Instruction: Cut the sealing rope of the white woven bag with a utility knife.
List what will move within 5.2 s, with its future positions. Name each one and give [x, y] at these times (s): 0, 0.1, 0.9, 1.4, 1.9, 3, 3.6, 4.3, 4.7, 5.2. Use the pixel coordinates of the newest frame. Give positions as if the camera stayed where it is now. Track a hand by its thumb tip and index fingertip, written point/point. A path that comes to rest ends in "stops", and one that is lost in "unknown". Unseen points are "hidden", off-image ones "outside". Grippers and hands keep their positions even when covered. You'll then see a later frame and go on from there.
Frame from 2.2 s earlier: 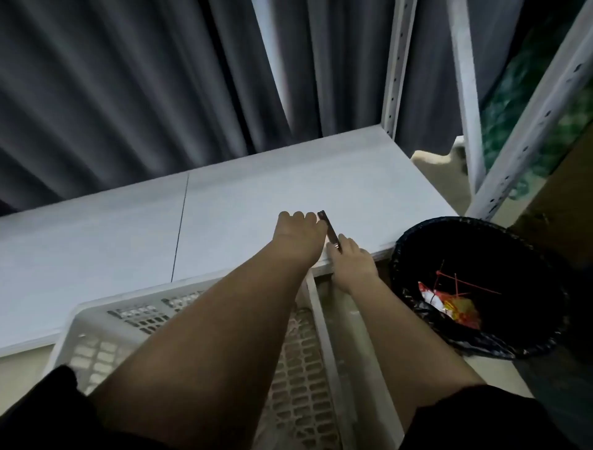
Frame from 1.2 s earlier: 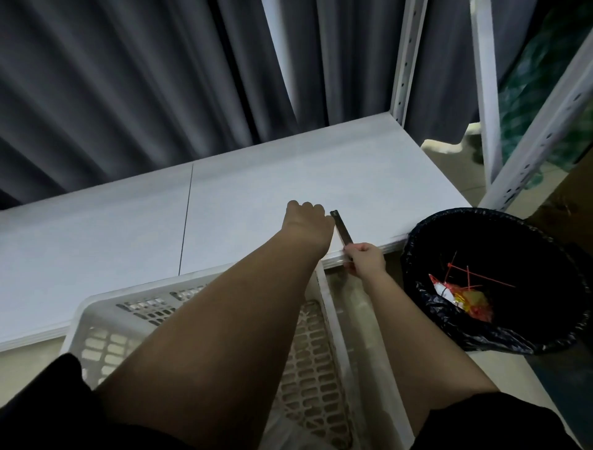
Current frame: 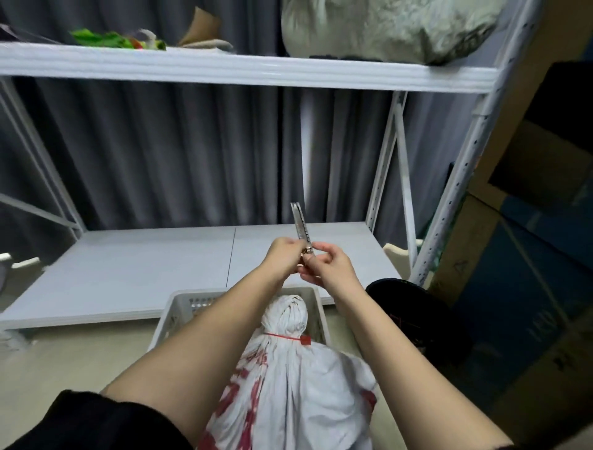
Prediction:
metal utility knife: [305, 239] [294, 252] [222, 354] [235, 366] [226, 392] [247, 410] [247, 411] [253, 441] [263, 436] [352, 343]
white woven bag with red print: [295, 385] [295, 385] [295, 385] [295, 385] [295, 385] [295, 385] [295, 385] [295, 385] [295, 385] [280, 419]
left hand: [306, 248]/[312, 252] [293, 249]/[303, 255] [207, 313]/[236, 343] [235, 335]/[256, 371] [218, 342]/[241, 391] [242, 365]/[272, 403] [239, 351]/[259, 382] [251, 384]/[275, 402] [259, 379]/[288, 402] [288, 333]/[259, 306]
right hand: [304, 255]/[311, 245] [290, 273]/[291, 261] [227, 368]/[212, 406] [228, 399]/[215, 413] [231, 408]/[217, 448] [252, 407]/[228, 446] [250, 420]/outside [266, 396]/outside [263, 395]/[239, 443] [329, 345]/[338, 347]

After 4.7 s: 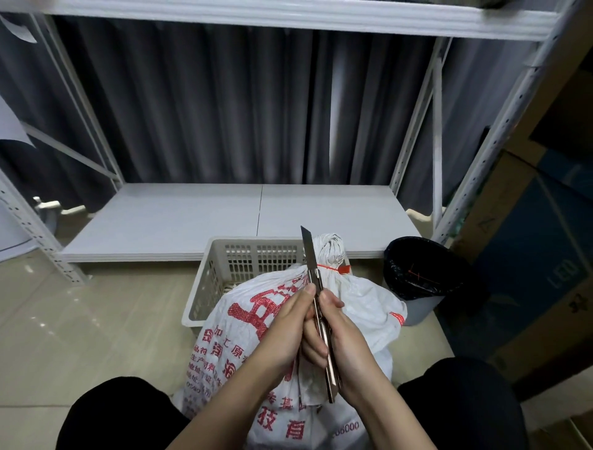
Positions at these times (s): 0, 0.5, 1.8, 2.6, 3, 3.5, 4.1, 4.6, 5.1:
metal utility knife: [321, 320] [388, 268] [351, 284] [354, 282] [400, 288] [346, 340] [344, 343] [342, 340] [343, 332]
white woven bag with red print: [289, 353] [314, 350] [303, 328] [306, 342] [311, 345] [308, 352] [305, 356] stops
left hand: [316, 281]/[338, 302] [331, 259]/[303, 239] [315, 251]/[322, 266] [325, 260]/[315, 277] [325, 259]/[310, 280] [325, 263]/[311, 283] [326, 263]/[313, 284] [321, 259]/[305, 283] [328, 263]/[306, 283]
right hand: [322, 289]/[304, 321] [366, 271]/[375, 272] [326, 287]/[336, 286] [320, 285]/[344, 285] [402, 288]/[383, 285] [347, 335]/[332, 349] [345, 336]/[330, 348] [344, 337]/[330, 351] [343, 326]/[330, 339]

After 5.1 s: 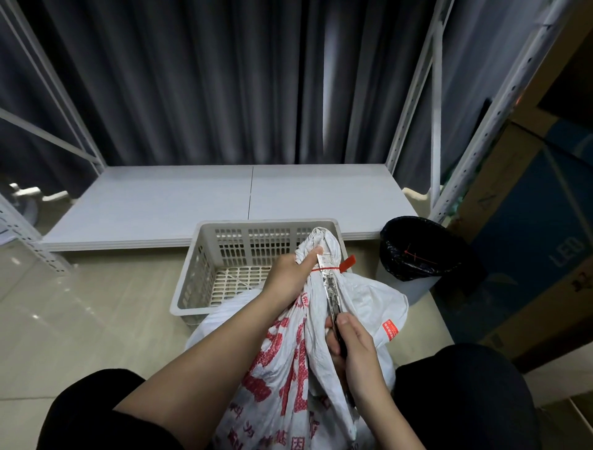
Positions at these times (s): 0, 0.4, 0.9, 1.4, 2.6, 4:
metal utility knife: [337, 320] [334, 316] [334, 317] [335, 309] [340, 319] [330, 302]
left hand: [320, 246]/[297, 269] [313, 245]/[309, 270] [316, 243]/[306, 272] [316, 242]/[310, 272] [321, 236]/[312, 268] [314, 235]/[318, 255]
right hand: [337, 314]/[323, 328] [334, 292]/[328, 324] [333, 297]/[334, 330] [333, 288]/[337, 322] [331, 300]/[342, 336] [330, 287]/[335, 319]

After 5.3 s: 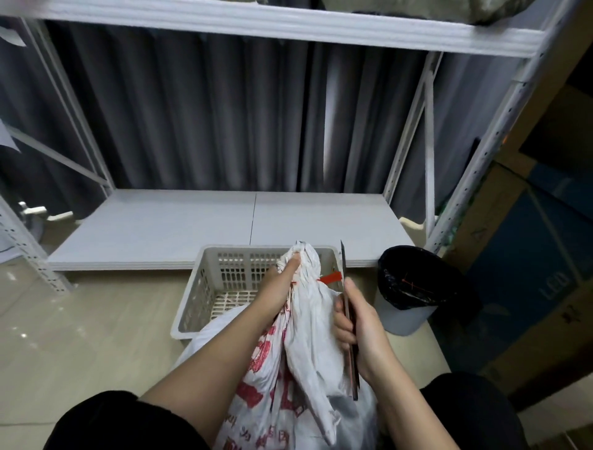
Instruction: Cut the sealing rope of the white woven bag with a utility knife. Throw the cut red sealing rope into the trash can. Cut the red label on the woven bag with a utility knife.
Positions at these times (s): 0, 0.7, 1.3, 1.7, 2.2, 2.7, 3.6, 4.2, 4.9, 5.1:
metal utility knife: [348, 317] [358, 283] [356, 252] [366, 222] [450, 255] [447, 278] [408, 321] [410, 229] [395, 218] [392, 213]
white woven bag with red print: [292, 362] [289, 362] [296, 355] [340, 340] [340, 340] [340, 340] [340, 340] [318, 317] [308, 316] [310, 318]
red sealing rope (zip tie): [328, 278] [336, 280] [330, 239] [326, 213] [420, 235] [432, 261] [438, 279] stops
left hand: [302, 251]/[302, 265] [307, 258]/[298, 261] [311, 263]/[299, 261] [300, 215]/[290, 198] [394, 244]/[394, 243] [404, 263]/[398, 267] [360, 303]/[358, 290] [356, 205]/[368, 204] [359, 201]/[346, 206] [343, 206]/[336, 220]
right hand: [340, 280]/[344, 309] [338, 274]/[334, 279] [336, 247]/[337, 250] [349, 211]/[347, 216] [436, 247]/[431, 249] [436, 266]/[439, 272] [385, 301]/[393, 303] [384, 214]/[384, 218] [364, 203]/[375, 210] [361, 209]/[379, 209]

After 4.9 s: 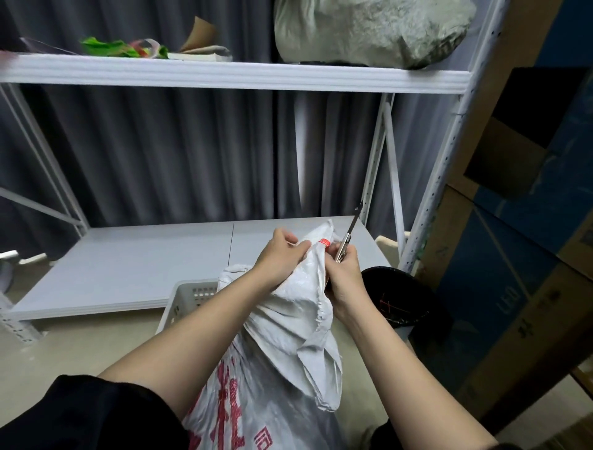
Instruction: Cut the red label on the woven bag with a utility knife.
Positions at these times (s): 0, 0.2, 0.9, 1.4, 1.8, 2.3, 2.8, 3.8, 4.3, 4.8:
metal utility knife: [341, 252] [338, 248] [340, 264] [330, 285] [321, 292] [334, 309] [333, 307] [332, 304] [337, 312] [385, 323]
white woven bag with red print: [273, 353] [276, 355] [268, 354] [269, 354] [270, 362] [274, 366] [274, 365] [276, 367] [275, 366] [272, 376]
left hand: [309, 237]/[299, 243] [296, 242]/[288, 257] [311, 249]/[293, 248] [298, 247]/[295, 247] [311, 252]/[297, 259] [303, 244]/[296, 263] [305, 243]/[296, 262] [312, 246]/[302, 261] [306, 239]/[299, 254] [325, 289]/[317, 277]
right hand: [311, 241]/[324, 246] [309, 246]/[327, 245] [308, 263]/[326, 251] [303, 286]/[323, 284] [302, 286]/[317, 291] [330, 299]/[336, 296] [332, 298]/[337, 296] [349, 310]/[342, 291] [349, 311]/[347, 299] [370, 302]/[368, 290]

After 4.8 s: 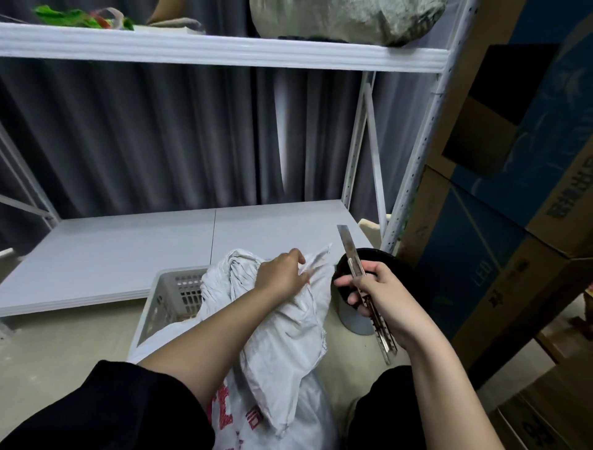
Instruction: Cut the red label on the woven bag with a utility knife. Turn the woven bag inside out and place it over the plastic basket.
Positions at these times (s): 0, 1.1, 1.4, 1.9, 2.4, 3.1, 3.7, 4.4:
metal utility knife: [367, 297] [366, 362] [363, 380] [360, 390] [359, 392] [361, 402] [361, 402] hidden
white woven bag with red print: [259, 357] [233, 334] [233, 334] [233, 334] [233, 334] [233, 334] [249, 365] [226, 332]
left hand: [309, 269]/[300, 258] [358, 361]/[352, 342] [347, 376]/[341, 363] [352, 388]/[347, 366] [346, 388]/[339, 371] [358, 291]/[360, 286] [240, 290]/[248, 304] [212, 265]/[211, 235]
right hand: [352, 279]/[350, 268] [359, 360]/[361, 358] [355, 379]/[361, 377] [357, 394]/[360, 388] [363, 393]/[365, 389] [354, 312]/[352, 318] [254, 276]/[267, 279] [207, 256]/[203, 249]

